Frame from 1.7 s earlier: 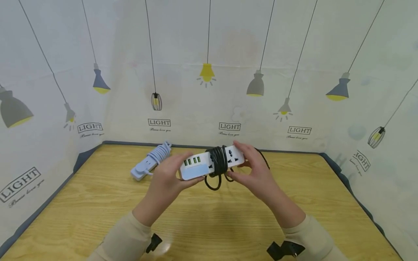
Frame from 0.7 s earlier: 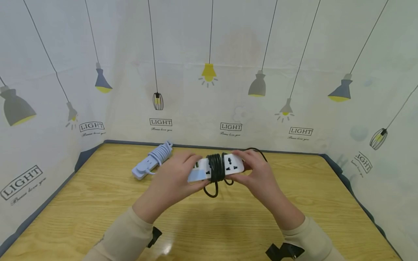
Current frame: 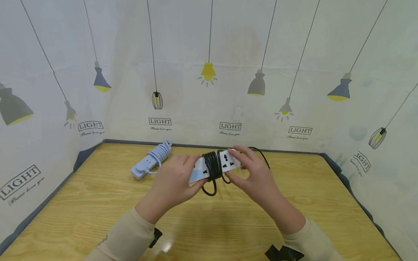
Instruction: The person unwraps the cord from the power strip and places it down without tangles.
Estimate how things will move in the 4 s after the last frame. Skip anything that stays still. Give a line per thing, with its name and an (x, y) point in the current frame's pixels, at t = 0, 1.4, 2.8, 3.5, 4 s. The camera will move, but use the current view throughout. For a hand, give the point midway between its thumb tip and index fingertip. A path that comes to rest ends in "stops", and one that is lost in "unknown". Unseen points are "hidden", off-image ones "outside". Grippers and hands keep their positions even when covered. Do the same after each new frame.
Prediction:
white power strip with black cord: (209, 165) (205, 161) (215, 181) (208, 172) (201, 165)
left hand: (204, 166) (202, 163) (208, 181) (200, 174) (193, 167)
right hand: (227, 161) (217, 167) (227, 159) (236, 165) (235, 174)

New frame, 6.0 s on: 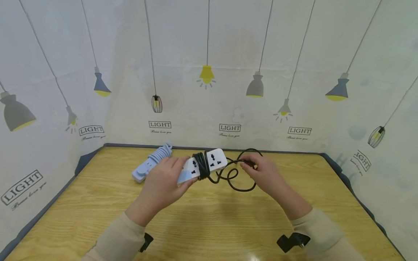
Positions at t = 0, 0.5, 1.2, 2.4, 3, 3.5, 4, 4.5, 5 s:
white power strip with black cord: (199, 166) (198, 164) (205, 165) (203, 171) (202, 171) (200, 175) (204, 180) (205, 180) (199, 174)
left hand: (194, 167) (194, 165) (200, 165) (201, 172) (201, 170) (200, 175) (202, 180) (202, 181) (198, 178)
right hand: (238, 162) (232, 170) (208, 179) (206, 182) (213, 177) (216, 173) (219, 162) (226, 161) (230, 167)

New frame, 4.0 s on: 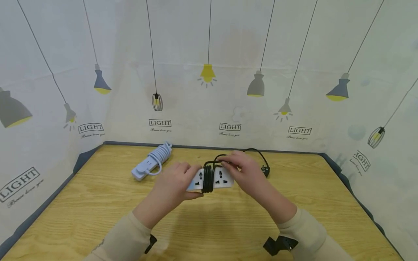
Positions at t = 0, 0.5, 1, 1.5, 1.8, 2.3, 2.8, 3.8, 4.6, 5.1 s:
white power strip with black cord: (204, 179) (205, 179) (200, 173) (196, 172) (193, 174) (193, 179) (197, 185) (198, 190) (189, 174) (184, 168)
left hand: (203, 179) (203, 180) (199, 176) (195, 174) (193, 176) (194, 181) (197, 186) (197, 188) (188, 176) (182, 169)
right hand: (220, 161) (226, 160) (230, 166) (237, 174) (242, 173) (250, 163) (258, 154) (266, 153) (269, 166) (261, 176)

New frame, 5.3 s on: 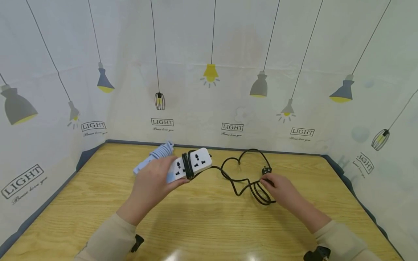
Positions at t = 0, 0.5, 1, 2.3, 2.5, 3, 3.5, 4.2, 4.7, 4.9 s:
white power strip with black cord: (185, 167) (185, 164) (191, 161) (202, 163) (201, 162) (199, 167) (196, 166) (197, 173) (200, 178) (198, 179)
left hand: (184, 168) (185, 166) (190, 164) (200, 164) (201, 165) (201, 170) (197, 168) (200, 174) (202, 180) (201, 181)
right hand: (258, 179) (253, 181) (248, 173) (210, 173) (210, 174) (208, 179) (210, 181) (223, 170) (227, 163) (229, 162)

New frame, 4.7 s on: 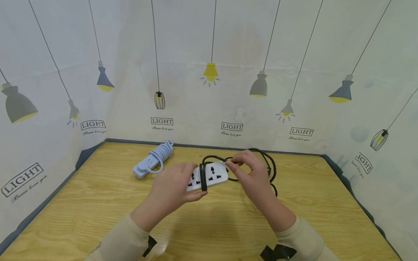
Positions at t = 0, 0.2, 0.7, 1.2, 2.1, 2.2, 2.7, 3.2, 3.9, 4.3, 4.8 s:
white power strip with black cord: (199, 177) (198, 178) (195, 175) (189, 171) (185, 171) (185, 172) (188, 176) (190, 186) (188, 194) (187, 192) (181, 173)
left hand: (201, 179) (201, 180) (199, 176) (192, 176) (189, 173) (190, 174) (192, 178) (194, 185) (193, 191) (191, 189) (182, 175)
right hand: (227, 163) (228, 162) (227, 168) (231, 177) (243, 187) (246, 185) (252, 173) (258, 164) (261, 156) (258, 161) (257, 173)

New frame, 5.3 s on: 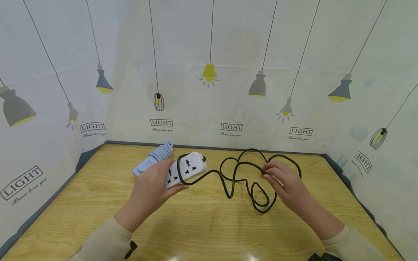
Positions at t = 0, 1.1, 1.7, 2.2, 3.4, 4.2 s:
white power strip with black cord: (179, 171) (176, 177) (176, 182) (171, 178) (170, 159) (178, 164)
left hand: (182, 173) (181, 175) (181, 180) (177, 174) (174, 158) (181, 164)
right hand: (261, 174) (280, 159) (290, 148) (299, 146) (301, 159) (303, 166)

